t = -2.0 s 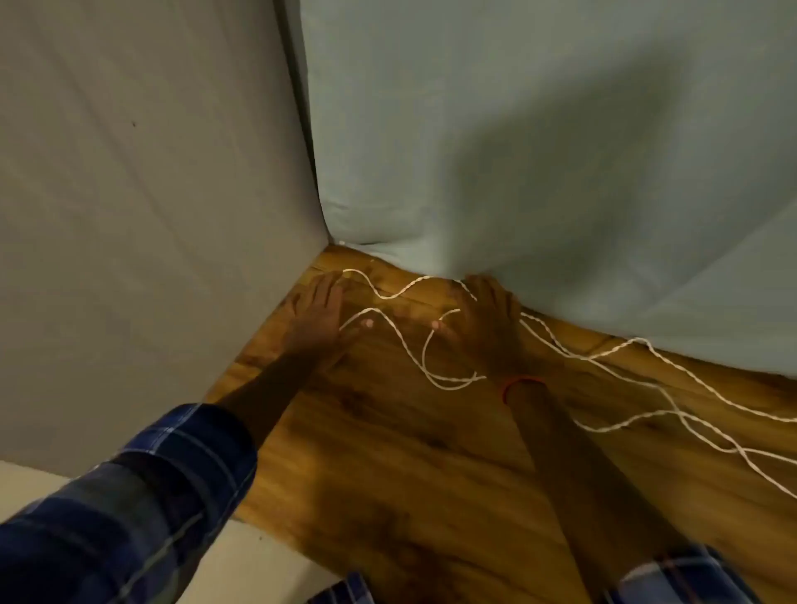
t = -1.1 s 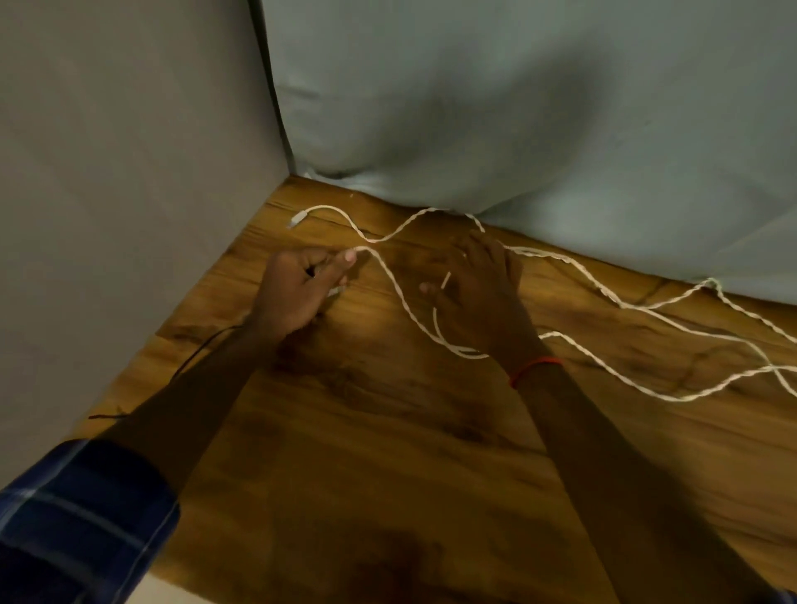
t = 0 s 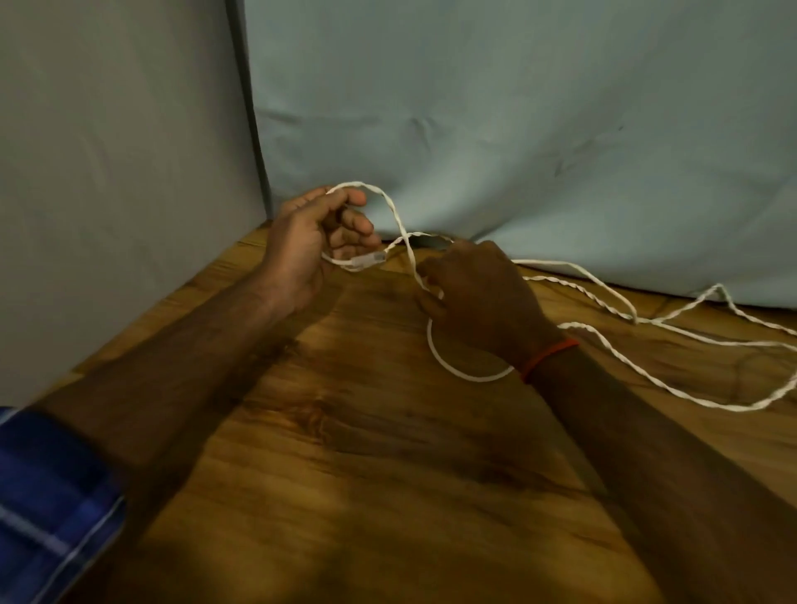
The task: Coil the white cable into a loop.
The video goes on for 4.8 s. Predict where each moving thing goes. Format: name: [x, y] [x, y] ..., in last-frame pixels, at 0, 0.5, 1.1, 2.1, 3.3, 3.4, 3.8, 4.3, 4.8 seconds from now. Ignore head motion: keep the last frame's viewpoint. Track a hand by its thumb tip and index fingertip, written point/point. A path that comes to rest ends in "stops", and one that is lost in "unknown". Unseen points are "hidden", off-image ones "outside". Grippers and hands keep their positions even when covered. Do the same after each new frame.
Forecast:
white twisted cable: [592, 331] [641, 360] outside [623, 265] [493, 243] [500, 256] [559, 292] [545, 263] [477, 281]
left hand: [343, 197]/[364, 203] [349, 152]/[378, 145] [331, 175]/[392, 232] unknown
right hand: [415, 286]/[426, 278] [464, 254]/[486, 251] [570, 471]/[572, 444] unknown

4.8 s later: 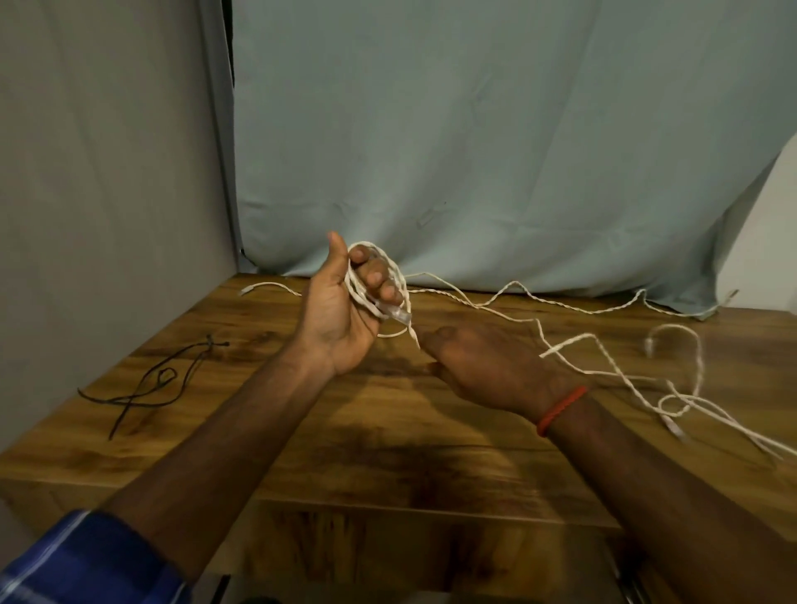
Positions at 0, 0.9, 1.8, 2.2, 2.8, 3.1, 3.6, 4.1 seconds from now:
white twisted cable: [377, 284] [393, 266] [401, 280] [366, 293] [370, 304] [372, 311] [358, 314] [366, 314]
left hand: [335, 231]/[365, 259] [418, 261]/[428, 277] [368, 279]/[358, 291] [357, 266]/[347, 292] [372, 280]/[363, 307] [371, 281]/[363, 306] [343, 264]/[346, 295] [351, 257]/[354, 293]
right hand: [425, 366]/[412, 325] [430, 334]/[436, 325] [635, 348]/[637, 351] [667, 268]/[655, 282] [674, 268]/[659, 260] [639, 257]/[642, 258] [595, 381]/[563, 346] [409, 271]/[407, 233]

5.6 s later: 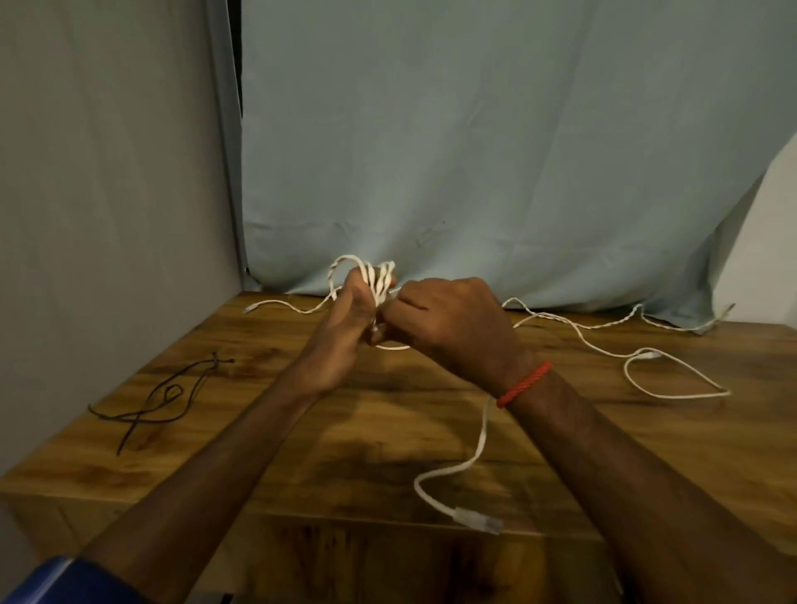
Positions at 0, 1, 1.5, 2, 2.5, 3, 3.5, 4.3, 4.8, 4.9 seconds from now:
white twisted cable: [371, 279] [330, 315] [332, 301] [347, 271] [384, 310] [396, 353] [384, 370] [344, 389] [294, 396] [289, 392]
left hand: [372, 278]/[397, 275] [304, 269]/[305, 300] [297, 255]/[320, 286] [338, 260]/[379, 297] [415, 321]/[419, 312] [393, 306]/[395, 337] [368, 308]/[388, 345] [328, 330]/[336, 359] [272, 344]/[290, 360] [266, 340]/[293, 347]
right hand: [377, 319]/[392, 310] [467, 318]/[480, 297] [383, 384]/[395, 374] [357, 362]/[349, 371] [400, 295]/[416, 339] [396, 313]/[394, 260] [397, 325]/[378, 309] [350, 339]/[339, 330] [297, 341]/[285, 337] [290, 338]/[278, 331]

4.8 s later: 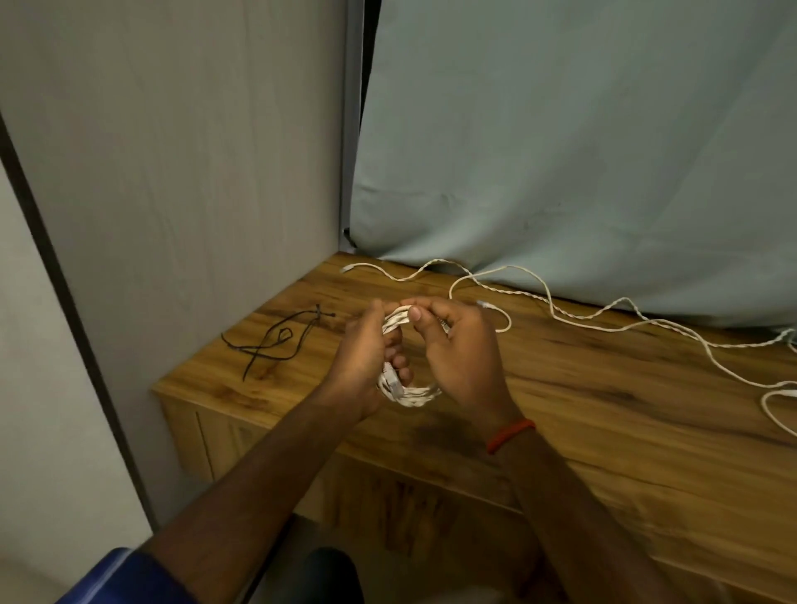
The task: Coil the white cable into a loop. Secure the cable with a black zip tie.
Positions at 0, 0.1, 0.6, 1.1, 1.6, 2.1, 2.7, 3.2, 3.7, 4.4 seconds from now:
white twisted cable: [406, 359] [401, 354] [340, 331] [275, 328] [278, 328] [243, 301] [253, 308] [271, 311] [274, 313] [291, 310]
black zip tie: [278, 336] [278, 336] hidden hidden hidden [284, 331] [305, 319] [323, 309] [334, 286] [351, 232]
left hand: [388, 306]/[408, 323] [384, 301]/[409, 311] [307, 288]/[320, 301] [244, 273]/[254, 295] [255, 279]/[262, 302] [214, 254]/[213, 277] [223, 261]/[223, 285] [246, 263]/[253, 283] [245, 265]/[247, 291] [264, 261]/[264, 293]
right hand: [417, 306]/[404, 300] [411, 302]/[399, 294] [351, 302]/[344, 305] [289, 330]/[287, 314] [280, 335]/[289, 315] [301, 320]/[300, 322] [292, 330]/[293, 323] [338, 310]/[344, 322] [355, 284]/[350, 293] [359, 241]/[354, 253]

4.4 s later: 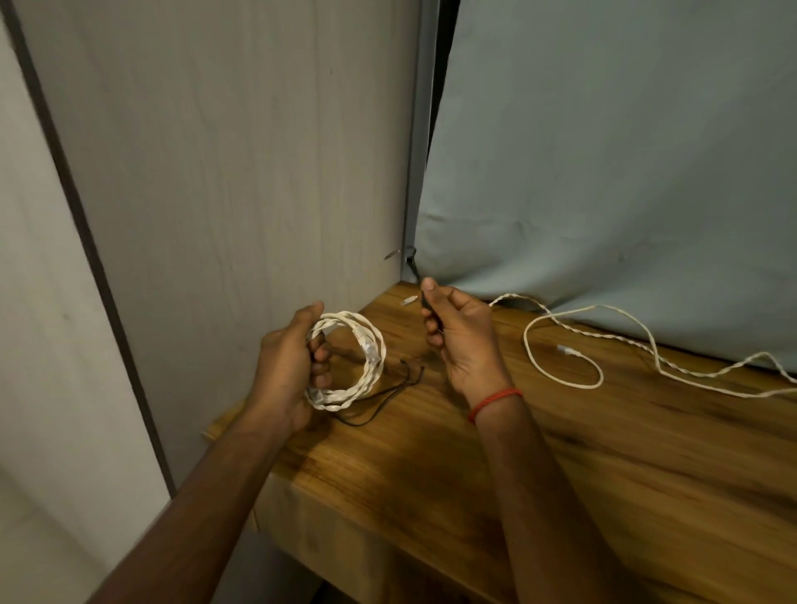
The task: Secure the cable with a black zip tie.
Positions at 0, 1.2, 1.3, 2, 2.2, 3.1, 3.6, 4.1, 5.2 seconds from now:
white twisted cable: [346, 361] [504, 412] [507, 415] [510, 424] [525, 433] [538, 438] [529, 450] [540, 454] [543, 470]
black zip tie: [417, 274] [526, 368] [529, 374] [544, 408] [552, 400] [557, 404] [566, 420] [561, 408] [560, 427]
left hand: [321, 305]/[319, 343] [499, 322]/[496, 374] [501, 325]/[504, 365] [517, 366]/[513, 402] [538, 380]/[528, 422] [546, 389]/[543, 430] [551, 409]/[547, 436] [557, 406]/[584, 358] [555, 426]/[575, 393]
right hand: [426, 283]/[419, 297] [528, 342]/[556, 354] [522, 357]/[549, 363] [574, 393]/[579, 371] [566, 397]/[578, 342] [559, 398]/[550, 383] [571, 415]/[564, 424] [567, 396]/[554, 390] [574, 416]/[572, 403]

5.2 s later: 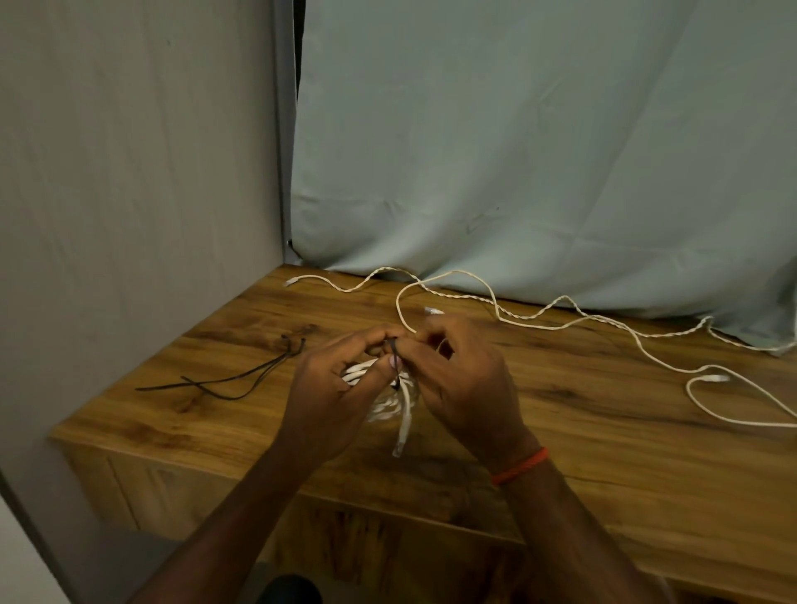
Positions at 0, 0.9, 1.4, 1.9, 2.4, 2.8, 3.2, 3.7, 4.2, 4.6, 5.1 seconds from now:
white twisted cable: [382, 390] [386, 389] [395, 400] [389, 408] [390, 410] [389, 413] [395, 413] [390, 427] [400, 424] [401, 425] [395, 417]
black zip tie: [395, 356] [407, 351] [410, 359] [400, 365] [398, 365] [398, 366] [404, 366] [405, 372] [414, 370] stops
left hand: [391, 356]/[401, 327] [397, 354]/[406, 354] [401, 363]/[408, 373] [399, 360]/[404, 369] [395, 361]/[401, 375] [393, 358]/[396, 378] [397, 359]/[399, 380] [395, 365]/[406, 374] [401, 371]/[415, 375] [406, 376]/[409, 384] [401, 366]/[408, 368]
right hand: [405, 346]/[404, 337] [427, 327]/[416, 328] [426, 335]/[428, 305] [412, 370]/[409, 360] [402, 375]/[408, 353] [404, 363]/[405, 359] [406, 359]/[409, 354] [400, 369]/[402, 341] [412, 368]/[403, 359] [409, 380]/[401, 366] [407, 373]/[411, 374]

